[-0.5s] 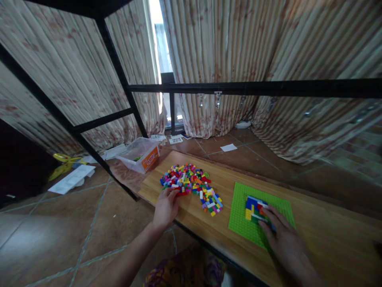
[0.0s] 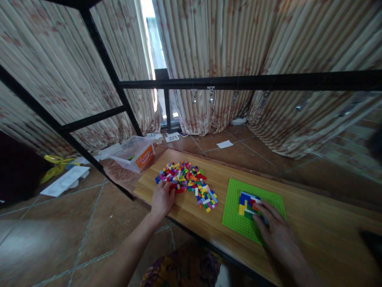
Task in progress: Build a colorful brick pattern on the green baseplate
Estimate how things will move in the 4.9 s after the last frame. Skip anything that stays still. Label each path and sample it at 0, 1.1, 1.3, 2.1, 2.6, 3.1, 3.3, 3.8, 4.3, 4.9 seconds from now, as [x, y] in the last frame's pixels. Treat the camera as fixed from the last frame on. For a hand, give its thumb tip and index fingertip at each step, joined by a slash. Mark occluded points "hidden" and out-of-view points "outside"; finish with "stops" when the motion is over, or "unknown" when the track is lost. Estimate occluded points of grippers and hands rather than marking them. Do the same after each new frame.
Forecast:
left hand: [173, 189]/[174, 185] [191, 199]/[194, 197] [187, 202]/[189, 199] [176, 191]/[178, 190] [178, 191]/[179, 190] [177, 192]/[180, 190] [180, 193]/[182, 192] [177, 180]/[180, 175] [177, 178]/[182, 174] [175, 184]/[185, 176]
right hand: [255, 216]/[254, 206] [262, 213]/[260, 206] [261, 213]/[259, 207] [262, 212]/[260, 207] [269, 211]/[266, 207] [269, 212]/[267, 207] [269, 212]/[266, 208] [267, 214]/[265, 209] stops

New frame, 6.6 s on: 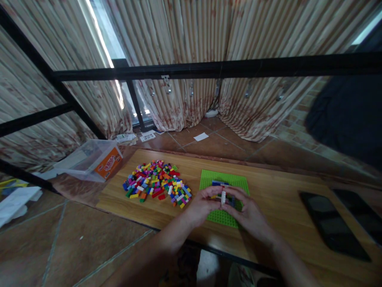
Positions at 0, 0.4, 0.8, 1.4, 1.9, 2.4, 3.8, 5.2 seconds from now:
left hand: [226, 209]/[226, 192] [216, 200]/[217, 188] [217, 199]/[224, 189] [217, 199]/[223, 185] [216, 195]/[220, 184] [223, 196]/[219, 182] [230, 220]/[225, 196] [137, 199]/[141, 193]
right hand: [224, 205]/[221, 192] [224, 202]/[222, 190] [222, 202]/[220, 190] [224, 202]/[217, 187] [233, 198]/[231, 183] [237, 196]/[233, 185] [241, 199]/[237, 190] [242, 204]/[239, 198]

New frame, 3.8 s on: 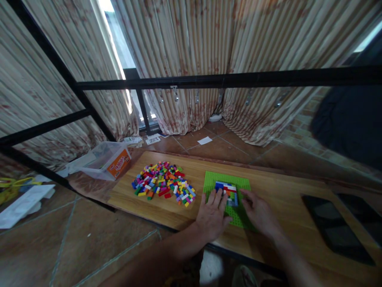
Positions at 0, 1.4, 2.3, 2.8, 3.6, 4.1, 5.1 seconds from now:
left hand: [232, 219]/[228, 196] [145, 197]/[148, 191] [148, 187]/[149, 186] [167, 185]/[166, 188] [225, 194]/[228, 195] [221, 201]/[225, 199] [226, 200]/[226, 200]
right hand: [244, 200]/[239, 191] [245, 204]/[242, 200] [241, 202]/[237, 199] [241, 199]/[237, 196] [240, 199]/[234, 199] [234, 202]/[231, 202] [234, 203]/[231, 206]

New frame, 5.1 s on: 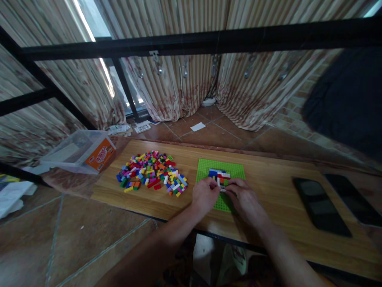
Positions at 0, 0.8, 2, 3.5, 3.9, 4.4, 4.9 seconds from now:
red brick: [158, 187] [158, 187] [157, 188] [224, 186] stops
left hand: [218, 188]/[219, 188] [219, 187]/[218, 185] [155, 192]/[159, 190] [219, 187]/[225, 191] [221, 190]/[226, 192] [221, 191]/[227, 192] [220, 192]/[226, 188]
right hand: [227, 190]/[224, 194] [230, 189]/[227, 185] [235, 187]/[233, 186] [226, 188]/[222, 186] [229, 186]/[226, 183] [228, 187]/[225, 185] [226, 188]/[225, 187]

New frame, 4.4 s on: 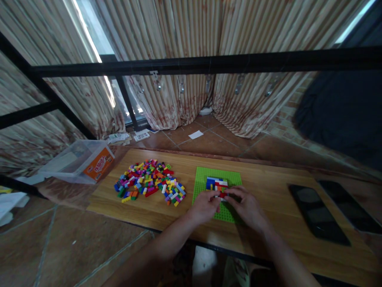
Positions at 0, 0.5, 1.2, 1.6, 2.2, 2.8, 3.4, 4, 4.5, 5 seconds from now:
left hand: [219, 200]/[225, 201] [218, 200]/[224, 196] [217, 201]/[222, 193] [218, 202]/[223, 195] [218, 203]/[222, 194] [220, 203]/[224, 198] [220, 203]/[223, 197] [221, 208]/[224, 197] [195, 214]/[199, 200] [159, 197]/[162, 194]
right hand: [226, 196]/[223, 194] [224, 196]/[223, 195] [224, 196]/[222, 194] [224, 196]/[223, 194] [224, 196]/[221, 193] [224, 197]/[221, 191] [228, 193]/[225, 189] [227, 193]/[225, 189] [232, 191]/[230, 188] [231, 192]/[229, 192]

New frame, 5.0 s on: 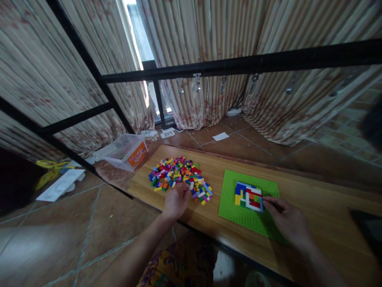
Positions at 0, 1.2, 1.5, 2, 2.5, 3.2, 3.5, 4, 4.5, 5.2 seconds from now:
small lilac brick: hidden hidden hidden hidden [230, 195] [242, 195] [241, 197] hidden hidden hidden
left hand: [187, 191]/[189, 189] [194, 196]/[197, 197] [195, 197]/[195, 198] [194, 195]/[195, 198] [232, 192]/[230, 198] [242, 193]/[247, 197] [241, 200]/[248, 197] [243, 202]/[251, 198] [243, 203]/[252, 197] [241, 207]/[250, 198]
right hand: [265, 201]/[262, 201] [264, 201]/[261, 201] [263, 201]/[261, 199] [264, 201]/[260, 200] [259, 203]/[252, 199] [263, 196]/[258, 197] [255, 197]/[252, 197] [253, 197]/[251, 197] [253, 197]/[251, 196] [256, 197]/[254, 195]

